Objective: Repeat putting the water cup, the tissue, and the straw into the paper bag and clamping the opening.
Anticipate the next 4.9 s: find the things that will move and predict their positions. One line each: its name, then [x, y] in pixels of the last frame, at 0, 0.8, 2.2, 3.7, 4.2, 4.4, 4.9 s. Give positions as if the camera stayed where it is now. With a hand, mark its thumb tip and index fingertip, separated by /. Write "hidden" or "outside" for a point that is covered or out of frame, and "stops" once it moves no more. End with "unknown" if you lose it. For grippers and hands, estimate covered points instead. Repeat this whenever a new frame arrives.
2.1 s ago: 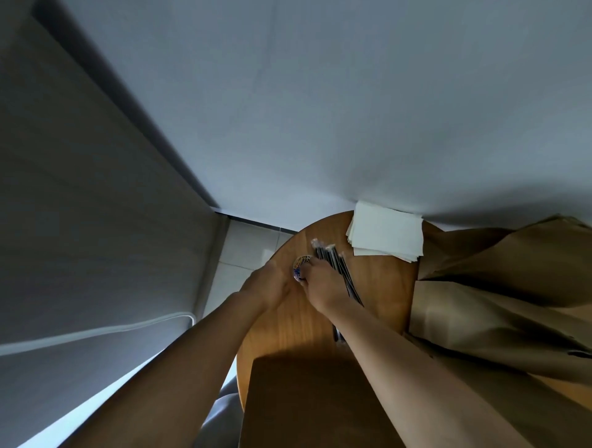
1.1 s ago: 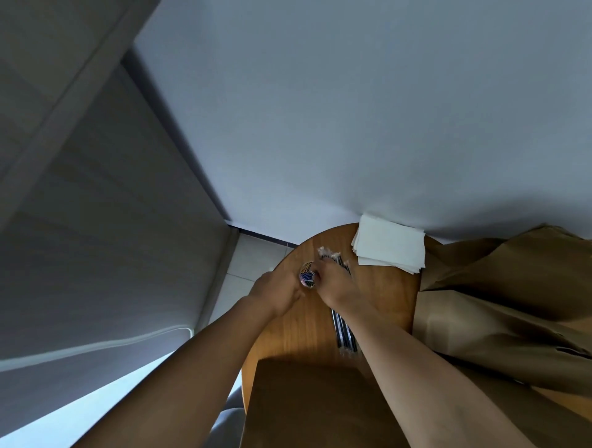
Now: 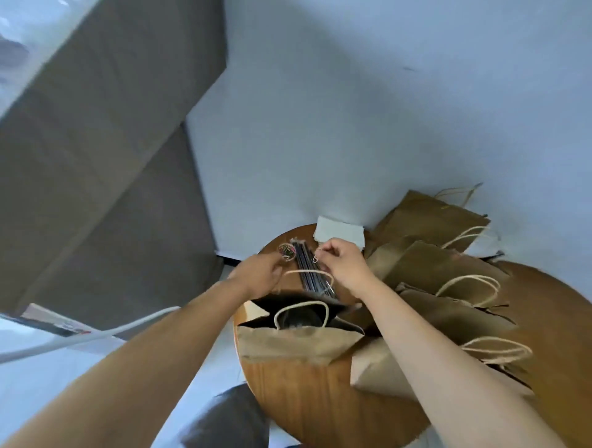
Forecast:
brown paper bag: [298, 334] [290, 339] [289, 330] outside outside [582, 447] [543, 325]
white paper clip: [315, 259] [302, 327] [305, 295] outside outside outside outside
left hand: [279, 265]/[285, 259] [298, 322]/[282, 251] [298, 292]/[305, 292] outside outside outside outside/[589, 298]
right hand: [316, 250]/[316, 255] [303, 320]/[296, 319] [323, 313]/[319, 292] outside outside outside outside

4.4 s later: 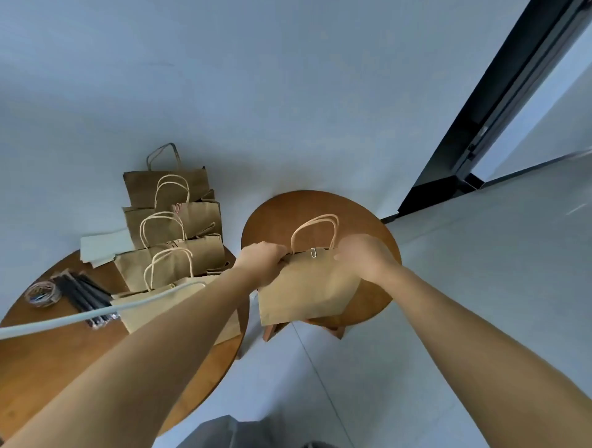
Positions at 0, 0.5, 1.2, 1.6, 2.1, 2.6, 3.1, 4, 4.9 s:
brown paper bag: [307, 286] [289, 207] [275, 173] [274, 172] [269, 174] stops
white paper clip: [314, 252] [291, 184] [273, 155] [273, 154] [275, 150] [275, 150] hidden hidden hidden
left hand: [285, 254]/[286, 259] [269, 187]/[271, 191] [254, 159]/[256, 162] [257, 159]/[253, 152] [254, 158]/[249, 152] [116, 259]/[115, 262] outside unknown
right hand: [336, 252]/[350, 259] [306, 179]/[310, 182] [285, 150]/[286, 152] [287, 159]/[288, 154] [275, 156]/[273, 156] [141, 249]/[150, 251] outside unknown

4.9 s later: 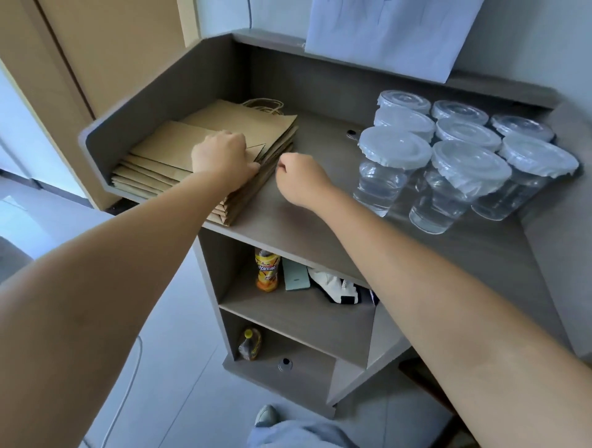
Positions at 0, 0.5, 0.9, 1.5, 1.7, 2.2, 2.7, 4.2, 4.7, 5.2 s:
brown paper bag: [211, 134] [210, 128] [229, 139] [343, 290] [406, 335] outside outside [559, 421] [560, 417] [571, 444]
left hand: [253, 155]/[239, 150] [258, 139]/[244, 148] [262, 163]/[257, 160] [308, 235]/[318, 226] [379, 298]/[389, 293] outside outside unknown
right hand: [282, 165]/[283, 178] [261, 130]/[258, 148] [277, 175]/[268, 159] [398, 346]/[397, 319] [519, 354]/[571, 374] outside outside outside outside outside

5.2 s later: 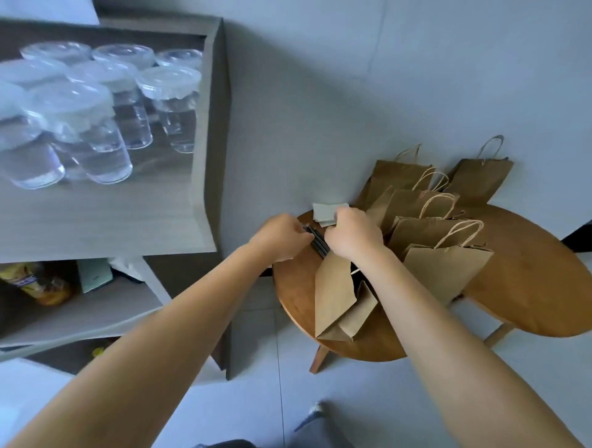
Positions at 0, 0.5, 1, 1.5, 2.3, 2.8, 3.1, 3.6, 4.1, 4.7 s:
brown paper bag: [342, 297] [342, 297] [342, 297] [342, 297] [342, 297] [342, 297] [354, 291] [336, 276] [325, 271] [329, 270]
clear lidded water cup: [88, 131] [88, 131] [71, 126] [92, 134] [232, 265] [422, 293] [437, 248] [410, 201] [377, 184] [368, 236]
left hand: [309, 233]/[301, 245] [123, 189]/[131, 201] [87, 161]/[72, 161] [117, 152]/[77, 135] [265, 299]/[218, 275] [441, 335]/[401, 294] [390, 289]/[403, 292] [356, 260]/[353, 259] [368, 276]/[329, 236] [364, 281]/[331, 234]
right hand: [334, 226]/[335, 218] [124, 134]/[122, 121] [39, 133]/[48, 96] [43, 126]/[60, 102] [198, 282]/[206, 194] [428, 317]/[434, 232] [432, 257]/[443, 197] [406, 208]/[411, 158] [378, 197]/[376, 146] [377, 252]/[354, 215]

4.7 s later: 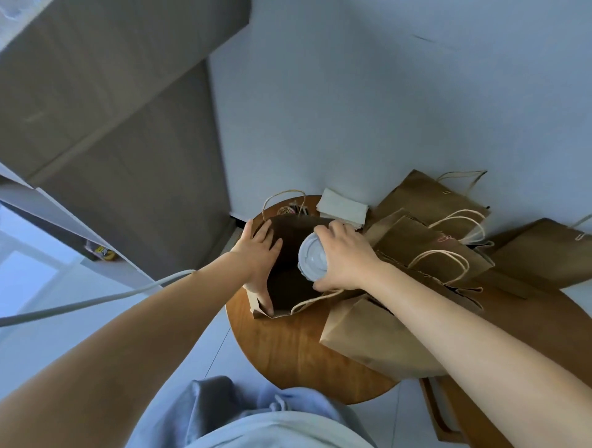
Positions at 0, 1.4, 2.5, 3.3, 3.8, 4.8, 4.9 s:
brown paper bag: [291, 270] [285, 267] [293, 284] stops
clear lidded water cup: [315, 258] [291, 275] stops
white tissue: [342, 207] [342, 207] [342, 207] [339, 198] [296, 203] [321, 178] [328, 173]
left hand: [278, 306]/[284, 233] [274, 285]/[275, 235] [311, 191]/[307, 197] [304, 203]/[307, 204] [299, 192]/[296, 192] [331, 173]/[333, 169] [333, 178]/[338, 170]
right hand: [312, 282]/[314, 225] [295, 244]/[295, 249] [328, 204]/[330, 201] [325, 204]/[323, 203] [320, 212]/[320, 213] [326, 170]/[321, 164] [329, 168]/[326, 165]

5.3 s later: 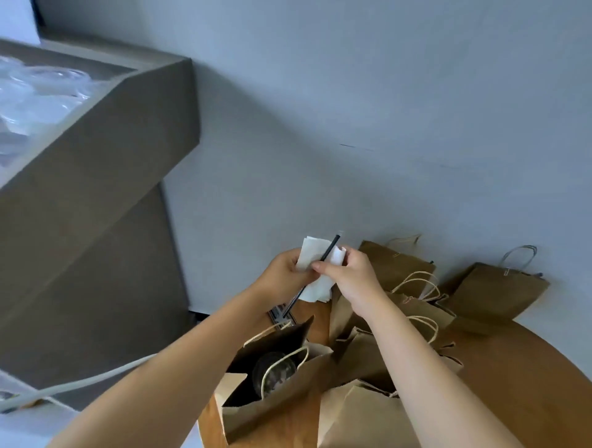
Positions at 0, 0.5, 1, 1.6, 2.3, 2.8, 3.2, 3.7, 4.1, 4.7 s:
brown paper bag: [273, 383] [273, 383] [269, 382] [269, 378] [274, 381] [266, 380] [269, 383] [254, 373] [256, 381] [250, 385]
white tissue: [318, 267] [323, 307] [274, 360] hidden hidden hidden hidden hidden hidden hidden
wrapped black straw: [311, 276] [327, 312] [280, 368] hidden hidden hidden hidden hidden hidden hidden
left hand: [319, 270]/[326, 264] [249, 337]/[252, 336] [272, 419]/[248, 350] [269, 409]/[238, 341] [263, 389]/[256, 365] [235, 358]/[237, 360] [261, 386]/[258, 366] [298, 355]/[297, 350] [297, 371]/[294, 371] [293, 366]/[291, 371]
right hand: [311, 262]/[318, 252] [329, 299]/[334, 289] [287, 357]/[282, 356] [267, 366]/[256, 351] [324, 361]/[301, 309] [305, 354]/[306, 347] [312, 362]/[307, 350] [303, 371]/[307, 370] [301, 403]/[308, 381] [284, 409]/[300, 385]

